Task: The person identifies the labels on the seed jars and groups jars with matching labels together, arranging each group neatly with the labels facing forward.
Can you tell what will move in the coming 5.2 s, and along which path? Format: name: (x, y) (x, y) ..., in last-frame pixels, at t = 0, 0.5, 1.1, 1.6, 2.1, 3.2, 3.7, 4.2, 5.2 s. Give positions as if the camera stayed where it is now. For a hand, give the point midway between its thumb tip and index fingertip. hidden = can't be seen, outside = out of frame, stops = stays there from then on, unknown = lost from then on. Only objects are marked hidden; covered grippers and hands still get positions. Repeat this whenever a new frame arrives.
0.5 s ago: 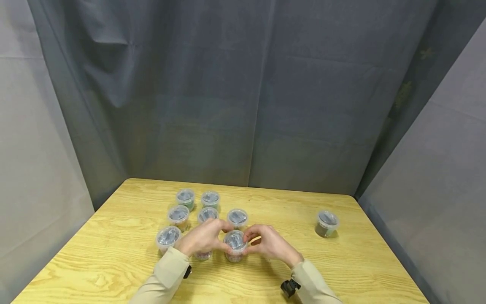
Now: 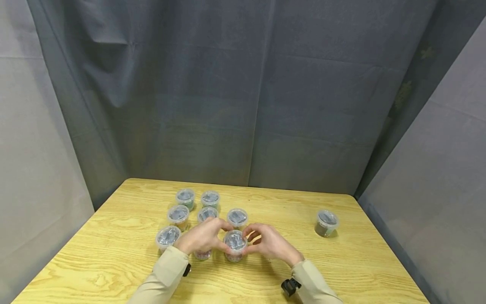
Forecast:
clear seed jar with green label: (327, 223) (327, 223) (327, 223) (327, 223) (327, 223) (324, 222) (312, 219) (299, 215) (289, 210)
left hand: (242, 238) (255, 226) (280, 231) (296, 232) (309, 226) (323, 229) (312, 218) (300, 216) (294, 212)
right hand: (249, 242) (266, 224) (288, 220) (309, 215) (329, 212) (327, 217) (317, 212) (305, 206) (304, 207)

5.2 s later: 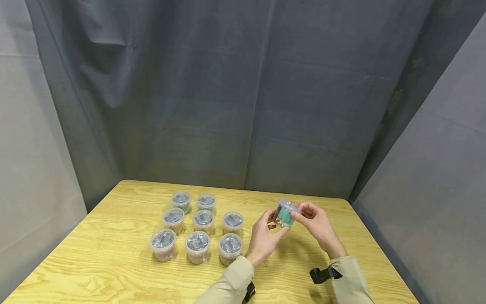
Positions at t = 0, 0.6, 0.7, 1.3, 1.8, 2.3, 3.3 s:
clear seed jar with green label: (286, 214) (287, 212) (287, 212) (285, 212) (283, 212) (281, 213) (275, 204)
left hand: (290, 215) (291, 214) (291, 214) (288, 214) (288, 215) (287, 215) (280, 196)
right hand: (299, 210) (303, 208) (303, 208) (300, 209) (299, 208) (296, 209) (289, 202)

